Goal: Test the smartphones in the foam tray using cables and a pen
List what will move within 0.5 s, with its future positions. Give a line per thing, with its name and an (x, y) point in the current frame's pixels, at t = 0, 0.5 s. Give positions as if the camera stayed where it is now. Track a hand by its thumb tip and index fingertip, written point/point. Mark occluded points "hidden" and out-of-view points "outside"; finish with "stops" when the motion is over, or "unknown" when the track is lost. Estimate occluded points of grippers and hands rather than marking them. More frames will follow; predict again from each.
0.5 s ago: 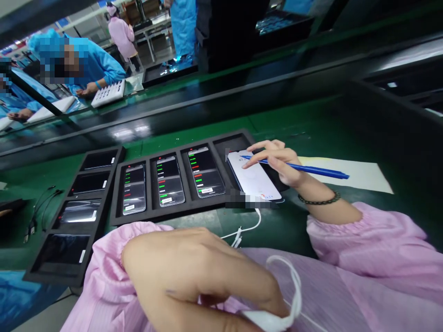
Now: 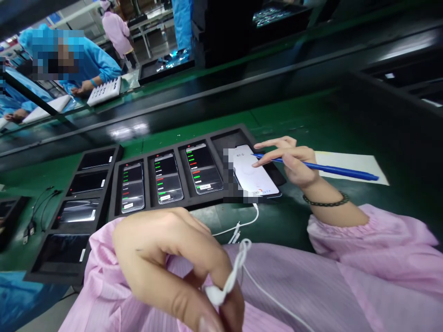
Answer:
blue pen: (318, 167) (348, 179)
white earphone cable: (235, 269) (231, 249)
right hand: (279, 157)/(256, 170) (298, 170)/(273, 185)

